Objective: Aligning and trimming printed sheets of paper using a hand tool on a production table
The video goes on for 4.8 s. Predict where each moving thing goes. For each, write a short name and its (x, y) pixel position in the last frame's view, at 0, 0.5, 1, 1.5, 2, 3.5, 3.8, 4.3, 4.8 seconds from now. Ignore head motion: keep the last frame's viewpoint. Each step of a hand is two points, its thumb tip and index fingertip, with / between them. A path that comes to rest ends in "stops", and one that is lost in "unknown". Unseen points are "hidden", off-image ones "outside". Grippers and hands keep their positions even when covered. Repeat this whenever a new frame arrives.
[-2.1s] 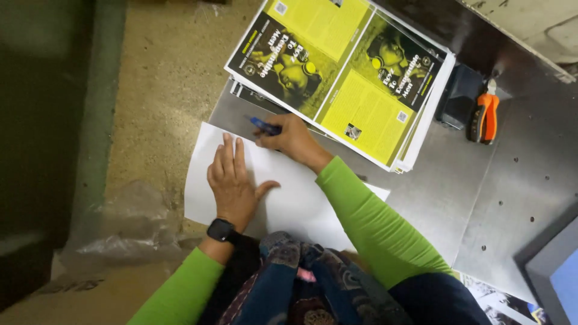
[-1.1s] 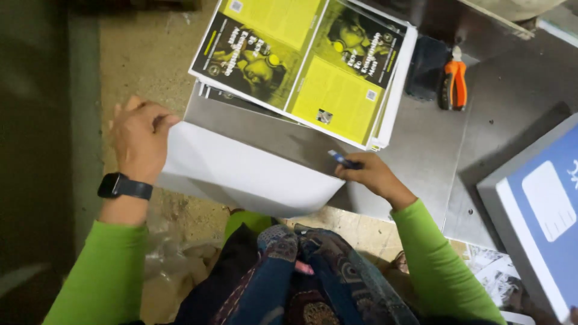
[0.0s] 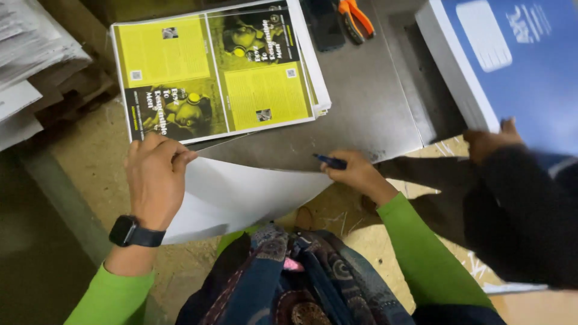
white paper sheet: (237, 194) (231, 187) (229, 190) (235, 194) (228, 201) (204, 206) stops
blue craft knife: (331, 162) (302, 167) (328, 171) (323, 157) (339, 161) (244, 154) (239, 157) (231, 166) (227, 167)
left hand: (193, 153)/(187, 161) (235, 154)/(222, 160) (233, 160)/(218, 163) (206, 165)/(195, 169) (177, 158)/(169, 161) (242, 196)/(241, 181) (241, 194)/(239, 175) stops
right hand: (322, 175)/(320, 165) (295, 178)/(294, 173) (317, 182)/(315, 170) (311, 168)/(314, 164) (347, 174)/(348, 167) (237, 175)/(236, 164) (240, 161)/(232, 150) (239, 166)/(229, 166) (237, 166)/(228, 167)

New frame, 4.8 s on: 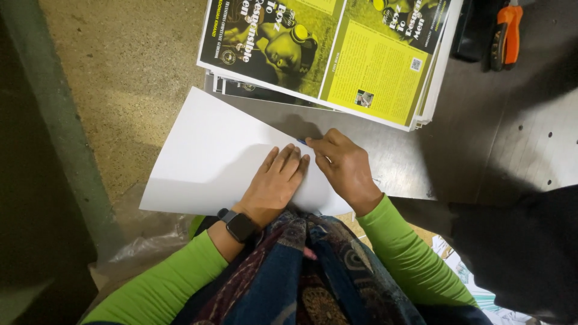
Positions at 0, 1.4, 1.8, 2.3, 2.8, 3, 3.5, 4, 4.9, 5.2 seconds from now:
white paper sheet: (253, 166) (257, 171) (258, 171) (255, 169) (254, 170) (257, 168) (266, 171) (267, 176) (263, 170) (269, 177)
blue craft knife: (307, 144) (386, 184) (349, 168) (344, 164) (382, 182) (395, 189) (368, 163) (338, 151) (432, 216) (410, 191)
left hand: (300, 176)/(310, 156) (302, 180)/(314, 161) (312, 183)/(325, 163) (314, 184)/(326, 162) (314, 185)/(327, 164) (314, 185)/(326, 165) (299, 171)/(305, 135) (303, 167)/(301, 150) (279, 147)/(265, 137) (252, 154)/(241, 145)
right hand: (319, 149)/(308, 145) (396, 190)/(390, 186) (359, 176)/(352, 169) (357, 168)/(346, 167) (390, 189)/(384, 188) (403, 197)/(399, 197) (358, 172)/(361, 157) (332, 164)/(330, 157) (424, 224)/(428, 211) (391, 191)/(402, 181)

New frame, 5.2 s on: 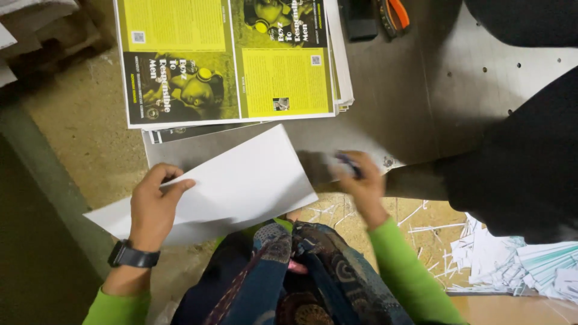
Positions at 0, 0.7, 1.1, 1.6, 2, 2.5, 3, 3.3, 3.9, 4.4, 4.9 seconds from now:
white paper sheet: (217, 194) (216, 193) (225, 194) (222, 194) (220, 192) (221, 192) (220, 192) (221, 192) (223, 189) (228, 187) (229, 189)
blue craft knife: (349, 163) (255, 160) (267, 150) (223, 158) (214, 157) (211, 153) (226, 158) (252, 164) (295, 173) (327, 180) (352, 180)
left hand: (193, 179)/(182, 175) (206, 202)/(195, 186) (235, 192)/(220, 164) (239, 193)/(209, 154) (235, 194)/(197, 158) stops
right hand: (333, 170)/(337, 157) (255, 168)/(252, 167) (261, 156)/(265, 149) (226, 163)/(220, 152) (216, 157)/(208, 152) (212, 153)/(206, 148) (230, 160)/(223, 155) (256, 166)/(250, 161) (299, 177)/(296, 171) (328, 184)/(327, 178) (344, 182)/(341, 173)

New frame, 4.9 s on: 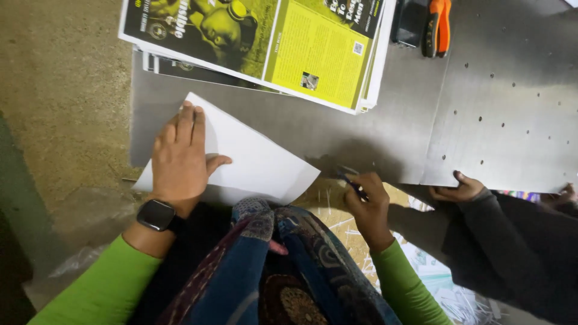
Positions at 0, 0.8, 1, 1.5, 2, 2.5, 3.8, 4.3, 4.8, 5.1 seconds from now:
white paper sheet: (226, 158) (214, 160) (211, 160) (227, 158) (229, 156) (216, 161) (222, 155) (207, 158) (199, 157) (198, 156)
blue craft knife: (354, 186) (231, 95) (239, 88) (378, 204) (265, 127) (262, 126) (381, 186) (246, 130) (226, 126) (220, 124)
left hand: (230, 160)/(199, 111) (227, 153)/(182, 110) (223, 147)/(187, 107) (228, 150)/(204, 114) (226, 147)/(186, 109) (212, 137)/(168, 101) (155, 117)/(147, 119) (195, 139)/(198, 125) (212, 162)/(212, 131) (212, 162)/(213, 132)
right hand: (345, 186)/(346, 176) (226, 107)/(230, 99) (228, 104)/(230, 101) (359, 211)/(376, 218) (250, 145)/(262, 118) (252, 140)/(264, 124) (379, 197)/(376, 177) (252, 136)/(244, 120) (227, 130)/(217, 119) (221, 126)/(210, 118)

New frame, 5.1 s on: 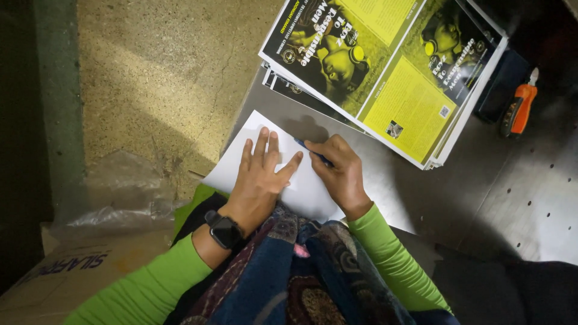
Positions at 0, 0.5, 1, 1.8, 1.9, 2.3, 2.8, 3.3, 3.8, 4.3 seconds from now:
white paper sheet: (278, 172) (279, 173) (278, 171) (280, 172) (281, 172) (283, 173) (283, 171) (282, 177) (274, 164) (273, 158)
blue craft knife: (313, 152) (314, 153) (313, 151) (326, 162) (331, 166) (361, 187) (332, 149) (320, 145) (395, 188) (436, 255)
left hand: (287, 180)/(300, 155) (287, 181)/(300, 155) (286, 179)/(298, 154) (287, 181)/(299, 156) (286, 180)/(299, 156) (286, 178)/(297, 154) (253, 161)/(226, 132) (235, 153)/(225, 154) (213, 137)/(204, 135) (212, 131)/(204, 128)
right hand: (313, 153)/(307, 144) (320, 160)/(314, 154) (319, 156)/(314, 150) (333, 169)/(328, 164) (338, 173)/(333, 168) (362, 193)/(358, 188) (316, 158)/(319, 145) (303, 161)/(307, 156) (376, 198)/(378, 194) (420, 250)/(432, 244)

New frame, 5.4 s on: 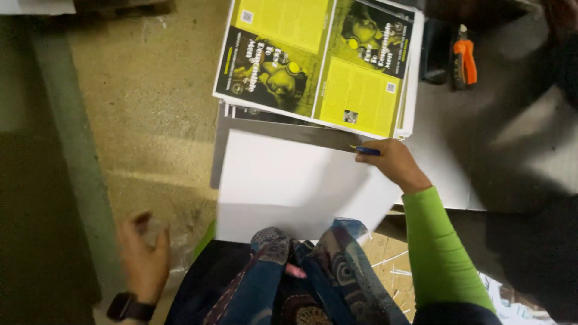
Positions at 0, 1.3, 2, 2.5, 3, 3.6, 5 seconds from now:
white paper sheet: (300, 190) (272, 192) (273, 191) (277, 192) (281, 188) (289, 183) (299, 180)
blue craft knife: (367, 151) (243, 149) (249, 149) (254, 149) (287, 153) (312, 154) (369, 161)
left hand: (168, 230)/(162, 225) (255, 189)/(259, 166) (255, 190)/(259, 165) (259, 190)/(261, 164) (274, 195)/(272, 162) (294, 186)/(298, 163) (334, 192)/(339, 164)
right hand: (356, 159)/(356, 155) (242, 151)/(233, 145) (242, 150)/(234, 145) (257, 152)/(255, 150) (292, 156)/(288, 154) (316, 158)/(312, 157) (375, 163)/(371, 164)

